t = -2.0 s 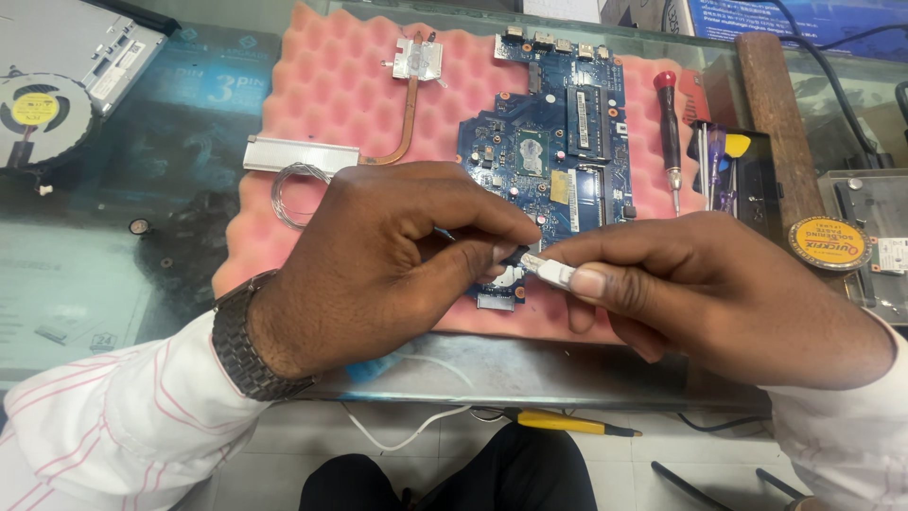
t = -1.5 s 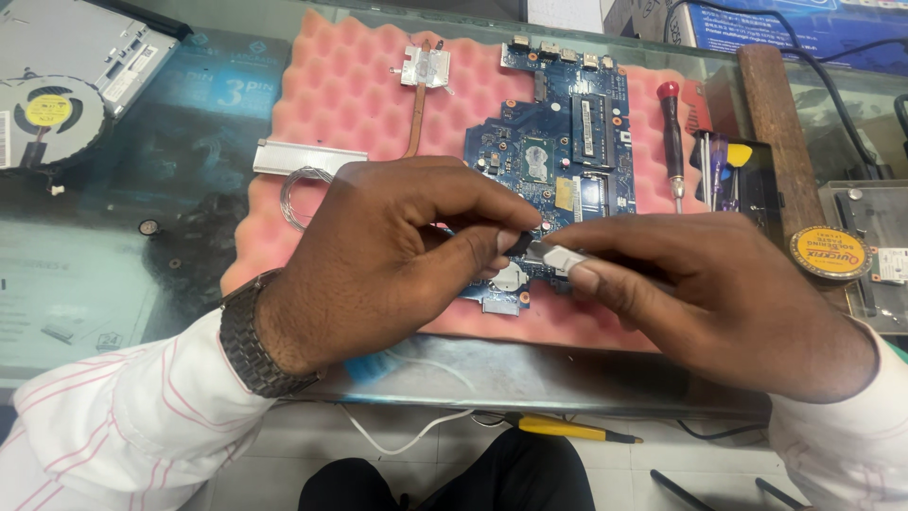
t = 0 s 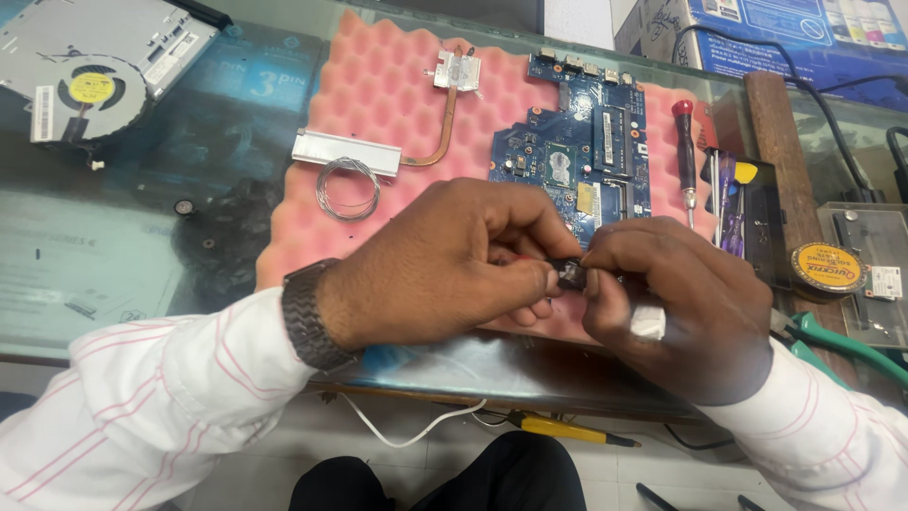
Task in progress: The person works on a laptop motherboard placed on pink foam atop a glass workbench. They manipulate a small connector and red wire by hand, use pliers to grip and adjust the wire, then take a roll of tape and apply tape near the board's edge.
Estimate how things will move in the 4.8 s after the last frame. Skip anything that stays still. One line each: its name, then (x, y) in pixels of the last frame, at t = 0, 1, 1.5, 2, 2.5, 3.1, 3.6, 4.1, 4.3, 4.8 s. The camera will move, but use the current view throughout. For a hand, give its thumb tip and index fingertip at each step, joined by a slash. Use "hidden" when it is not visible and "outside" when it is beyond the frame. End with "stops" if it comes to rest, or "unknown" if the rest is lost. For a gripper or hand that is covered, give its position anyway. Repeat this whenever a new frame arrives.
coin cell battery with red and black wires: (570, 274) (676, 212) (637, 180) (653, 172) (557, 187) (632, 160) (548, 222) (643, 182) (640, 172) (591, 155)
white utility knife: (647, 321) (789, 252) (773, 194) (757, 235) (687, 211) (745, 233) (690, 224) (843, 135) (823, 139) (881, 63)
scrap of black insulating wrap: hidden hidden hidden hidden (578, 181) (574, 187) (571, 193) (695, 117) (677, 135) (759, 62)
scrap of black insulating wrap: hidden hidden hidden hidden hidden hidden hidden (633, 170) (629, 162) (582, 146)
left hand: (558, 276)/(573, 267) (668, 227)/(661, 223) (615, 184)/(589, 139) (659, 199)/(648, 194) (543, 204)/(526, 212) (632, 182)/(605, 192) (538, 239)/(518, 243) (633, 198)/(608, 207) (629, 190)/(607, 197) (588, 168)/(576, 167)
right hand: (601, 267)/(604, 255) (691, 208)/(697, 203) (670, 180)/(659, 182) (675, 178)/(684, 165) (597, 188)/(588, 190) (655, 190)/(659, 148) (606, 178)/(605, 164) (732, 127)/(720, 118) (713, 138)/(695, 134) (770, 62)/(767, 50)

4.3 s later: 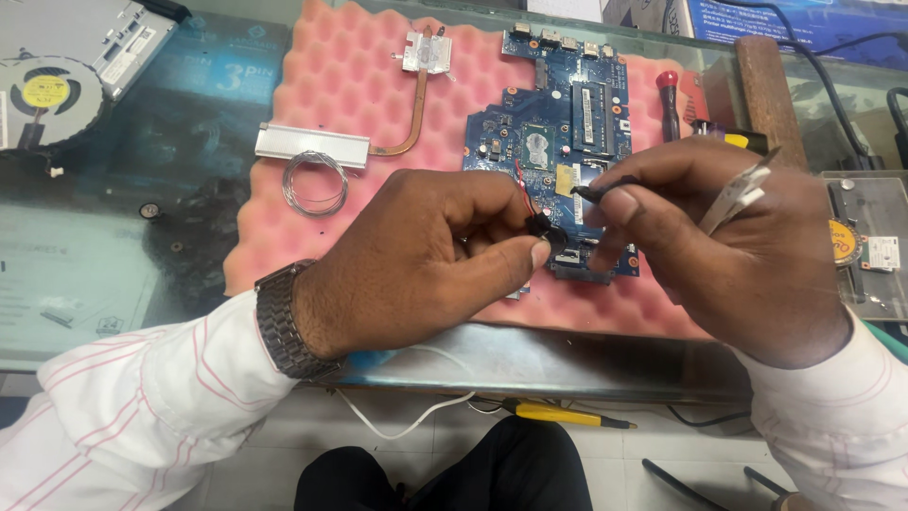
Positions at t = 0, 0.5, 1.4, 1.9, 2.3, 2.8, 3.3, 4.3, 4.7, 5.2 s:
coin cell battery with red and black wires: (549, 236) (498, 218) (189, 274) (145, 173) (440, 226) (691, 134) (743, 103) (704, 183) (705, 218) (726, 231)
white utility knife: (732, 202) (794, 115) (896, 248) outside (645, 258) (821, 164) (837, 154) (823, 173) (827, 193) (886, 179)
scrap of black insulating wrap: (589, 192) (673, 108) hidden hidden hidden hidden hidden hidden hidden hidden
scrap of black insulating wrap: (538, 224) (489, 208) (169, 255) (136, 153) (437, 207) (684, 123) (730, 99) hidden hidden (648, 138)
left hand: (537, 257)/(519, 260) (494, 234)/(486, 228) (179, 281)/(180, 291) (114, 205)/(142, 224) (410, 252)/(427, 240) (691, 138)/(694, 68) (737, 146)/(749, 91) (692, 161)/(675, 109) (677, 189)/(789, 120) (614, 143)/(706, 85)
right hand: (622, 198)/(609, 188) (683, 110)/(681, 94) (791, 273)/(836, 251) (842, 160)/(855, 123) (528, 275)/(535, 209) (678, 178)/(663, 172) (719, 152)/(713, 143) (706, 202)/(688, 212) (712, 234)/(690, 232) (762, 238)/(729, 251)

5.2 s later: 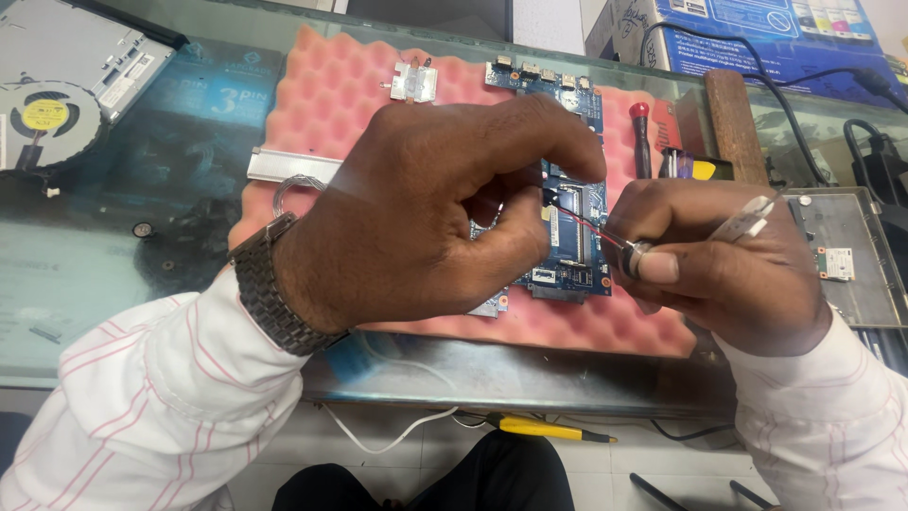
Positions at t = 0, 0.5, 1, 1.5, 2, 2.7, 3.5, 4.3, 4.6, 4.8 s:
coin cell battery with red and black wires: (633, 260) (650, 279) (666, 309) (657, 325) (576, 267) (556, 227) (550, 223) (536, 197) (536, 161) (533, 158)
white utility knife: (741, 223) (754, 242) (765, 265) (752, 282) (658, 260) (653, 257) (636, 271) (625, 251) (636, 234) (644, 220)
scrap of black insulating wrap: (549, 196) (406, 180) (285, 166) (182, 155) stops
left hand: (523, 200)/(575, 167) (308, 47)/(356, 52) (195, 148)/(223, 148) (159, 167)/(194, 153) (550, 275)/(576, 220) (530, 244)/(524, 213) (530, 237)/(516, 216) (518, 208)/(526, 173) (514, 173)/(498, 116) (504, 172)/(490, 92)
right hand: (656, 266)/(637, 275) (673, 287)/(658, 300) (689, 318)/(664, 323) (675, 341)/(658, 334) (585, 289)/(583, 275) (569, 244)/(577, 231) (550, 239)/(564, 226) (540, 212)/(544, 195) (544, 186)/(557, 172) (537, 176)/(546, 161)

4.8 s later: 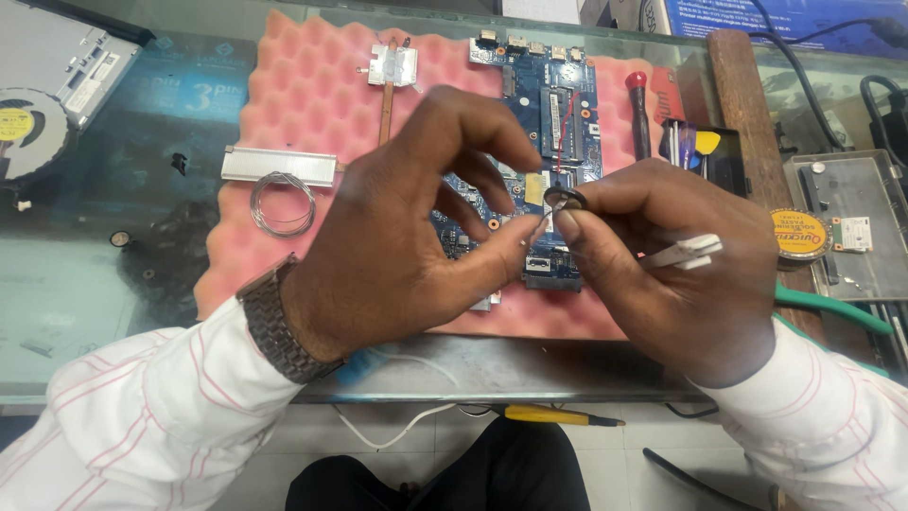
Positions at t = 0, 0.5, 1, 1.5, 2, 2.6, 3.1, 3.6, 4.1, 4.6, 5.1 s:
coin cell battery with red and black wires: (563, 199) (439, 109) (237, 144) hidden hidden (285, 109) (340, 103) (354, 89) (375, 83) (362, 81) (330, 93)
white utility knife: (681, 254) (668, 137) (888, 179) outside outside outside stops
left hand: (540, 228)/(523, 147) (439, 111)/(427, 87) (230, 152)/(232, 138) (103, 120)/(108, 119) (137, 137)/(138, 110) (281, 110)/(297, 88) (333, 112)/(345, 93) (333, 103)/(345, 79) (363, 99)/(373, 72) (352, 92)/(369, 61) (321, 99)/(330, 74)
right hand: (569, 218)/(578, 202) (610, 148)/(603, 113) outside outside outside outside (883, 408)/(874, 406) outside outside outside unknown

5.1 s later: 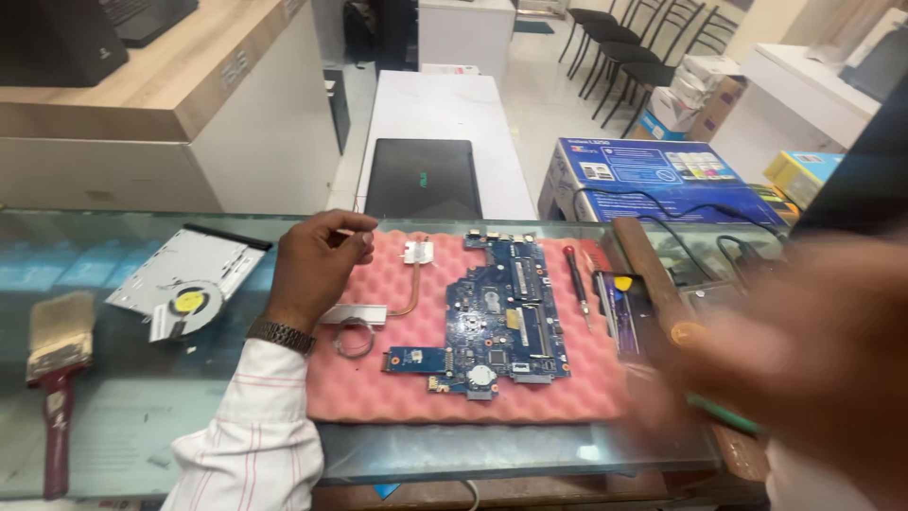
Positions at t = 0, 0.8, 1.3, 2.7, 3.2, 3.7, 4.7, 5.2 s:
coin cell battery with red and black wires: (369, 233) (362, 228) (434, 294) (460, 284) (452, 282) stops
left hand: (365, 235)/(369, 225) (357, 232)/(363, 221) (437, 292)/(431, 273) (451, 301)/(452, 289) (441, 292)/(435, 289) (438, 293)/(425, 297) (446, 300)/(435, 290) (446, 294)/(433, 298)
right hand: outside/(700, 365) (461, 267)/(463, 235) (451, 324)/(441, 288) (472, 293)/(475, 273) (468, 289)/(470, 274) (467, 293)/(469, 281) (471, 298)/(470, 284) (468, 296)/(464, 277)

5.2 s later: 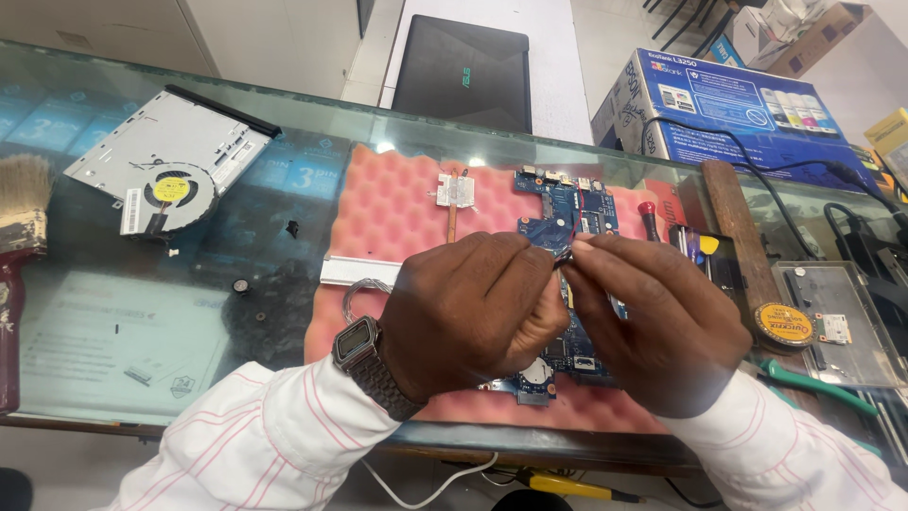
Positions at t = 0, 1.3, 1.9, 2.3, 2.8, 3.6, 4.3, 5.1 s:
coin cell battery with red and black wires: (562, 260) (530, 242) (479, 250) (535, 283) (555, 287) (577, 309) (570, 327) (587, 319)
green-handled needle-nose pliers: (777, 373) (777, 373) (777, 373) (779, 400) (793, 408) (690, 486) (630, 434) (624, 439)
left hand: (555, 274)/(531, 276) (515, 255)/(510, 251) (475, 248)/(454, 270) (523, 290)/(520, 293) (541, 297)/(544, 302) (568, 319)/(563, 311) (557, 335)/(550, 332) (575, 311)/(573, 331)
right hand: (573, 272)/(583, 247) (637, 310)/(703, 252) outside (841, 499)/(871, 469) (841, 479)/(860, 460) outside outside outside/(617, 504)

